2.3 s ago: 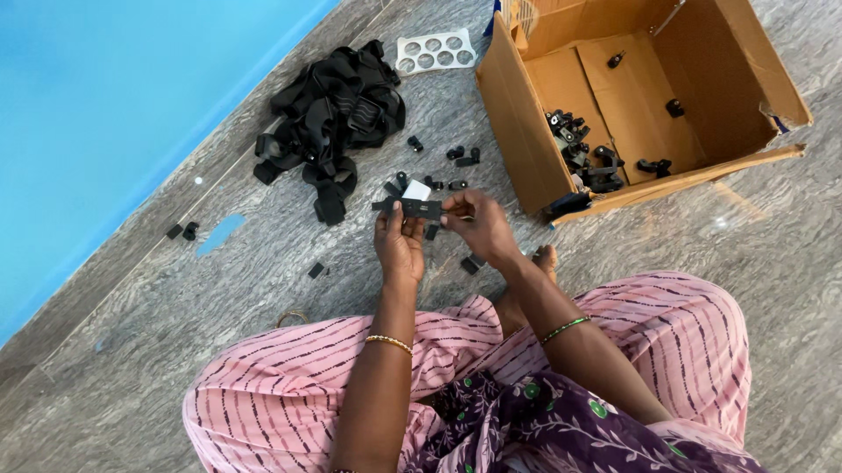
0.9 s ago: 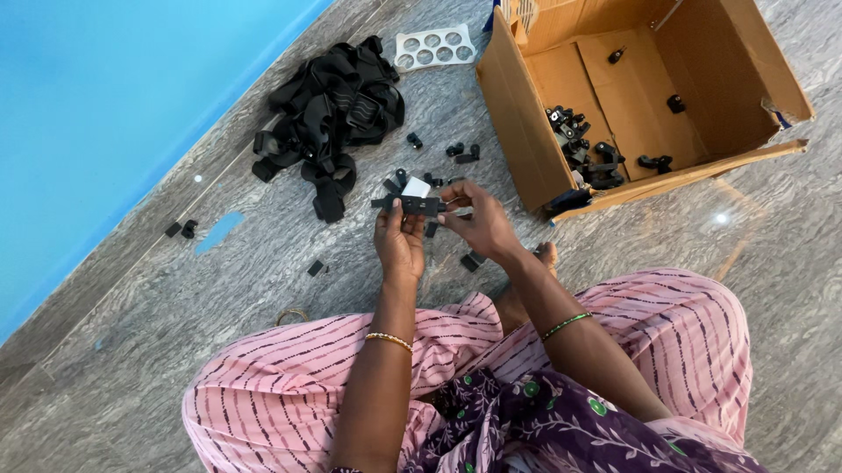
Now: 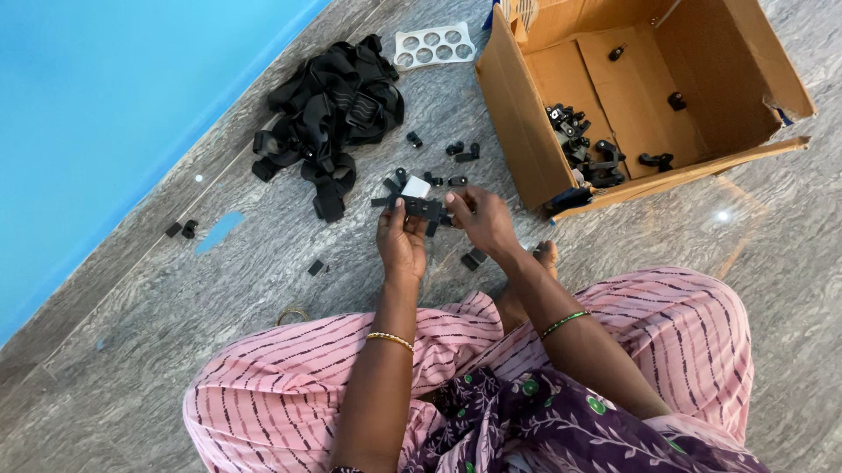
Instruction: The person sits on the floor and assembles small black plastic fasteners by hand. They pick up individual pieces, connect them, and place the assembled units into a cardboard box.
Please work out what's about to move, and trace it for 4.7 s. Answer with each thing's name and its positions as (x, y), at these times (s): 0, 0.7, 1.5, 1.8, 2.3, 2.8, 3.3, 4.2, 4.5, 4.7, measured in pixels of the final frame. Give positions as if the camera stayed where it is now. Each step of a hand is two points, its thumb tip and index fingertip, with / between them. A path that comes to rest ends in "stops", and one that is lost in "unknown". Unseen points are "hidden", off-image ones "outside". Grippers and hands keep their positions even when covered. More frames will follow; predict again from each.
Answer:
flat black plastic buckle mount: (422, 208) (421, 207) (419, 207) (422, 209) (420, 209) (418, 209) (462, 157) hidden hidden hidden
small black plastic fastener: (458, 181) (458, 181) (458, 181) (458, 181) (458, 181) (458, 181) (458, 181) (458, 181) (461, 197) (463, 207)
right hand: (446, 203)/(454, 206) (444, 203)/(450, 215) (442, 209)/(450, 208) (444, 207)/(448, 211) (438, 214)/(447, 208) (440, 213)/(446, 209) (488, 173)/(495, 170) (462, 204)/(465, 180) (464, 216)/(458, 197) (461, 212)/(463, 205)

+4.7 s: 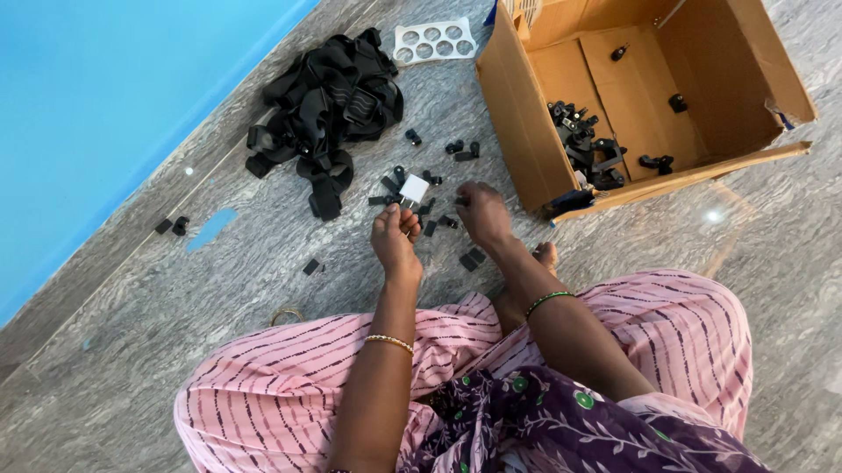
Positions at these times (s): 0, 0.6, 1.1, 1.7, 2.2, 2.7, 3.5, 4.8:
small black plastic fastener: (462, 200) (444, 209) (443, 204) (450, 201) (450, 201) (534, 124) hidden hidden
left hand: (393, 207)/(398, 207) (439, 214)/(439, 203) (435, 210)/(431, 198) (433, 207)/(433, 197) (437, 210)/(432, 205) (426, 204)/(423, 197) (429, 206)/(430, 201) (430, 218)/(431, 215)
right hand: (458, 205)/(460, 198) (448, 213)/(448, 198) (441, 215)/(455, 198) (446, 205)/(454, 191) (446, 210)/(455, 196) (526, 139)/(534, 128) (584, 147)/(576, 127) (580, 144)/(577, 135)

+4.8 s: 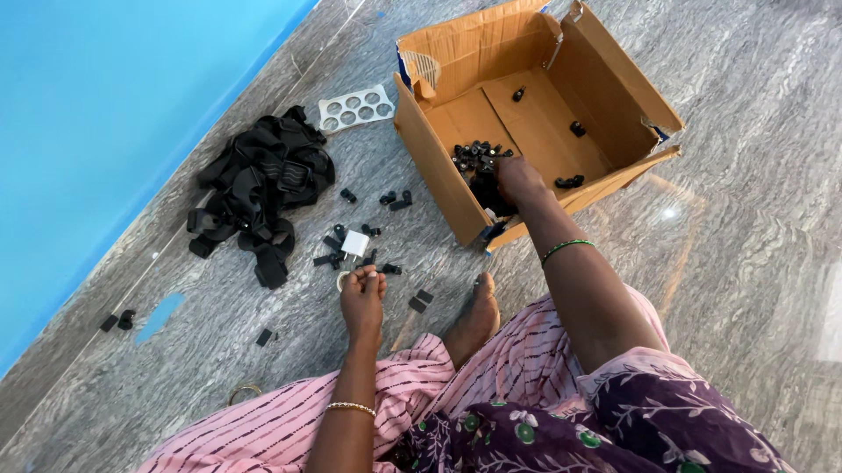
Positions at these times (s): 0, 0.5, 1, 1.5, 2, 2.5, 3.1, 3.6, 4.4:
small black plastic fastener: (391, 269) (391, 269) (391, 269) (391, 269) (402, 269) (409, 255) (386, 259) stops
small roll of pale tape: (346, 281) (346, 281) (346, 281) (354, 282) (362, 283) (370, 284) hidden hidden (379, 296)
left hand: (374, 273)/(375, 269) (375, 273)/(377, 270) (329, 276)/(326, 275) (366, 279)/(357, 265) (371, 280)/(361, 268) (361, 265)/(352, 258) (380, 268)/(374, 255) (377, 264)/(375, 256) (366, 261)/(370, 255)
right hand: (502, 182)/(498, 174) (498, 203)/(488, 179) (495, 166)/(493, 156) (396, 274)/(385, 256) (410, 272)/(399, 263) (405, 253)/(399, 242) (382, 269)/(377, 254) (387, 266)/(396, 244) (384, 259)/(385, 248)

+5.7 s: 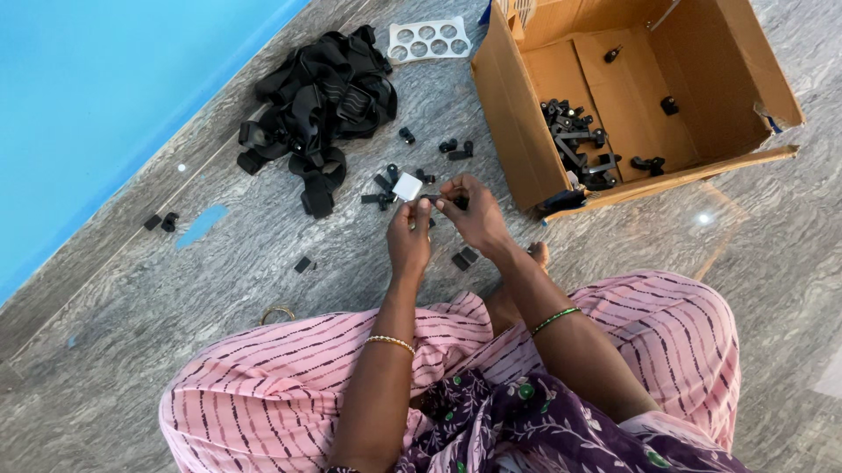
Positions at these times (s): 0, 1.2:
left hand: (424, 202)/(427, 206) (405, 201)/(412, 207)

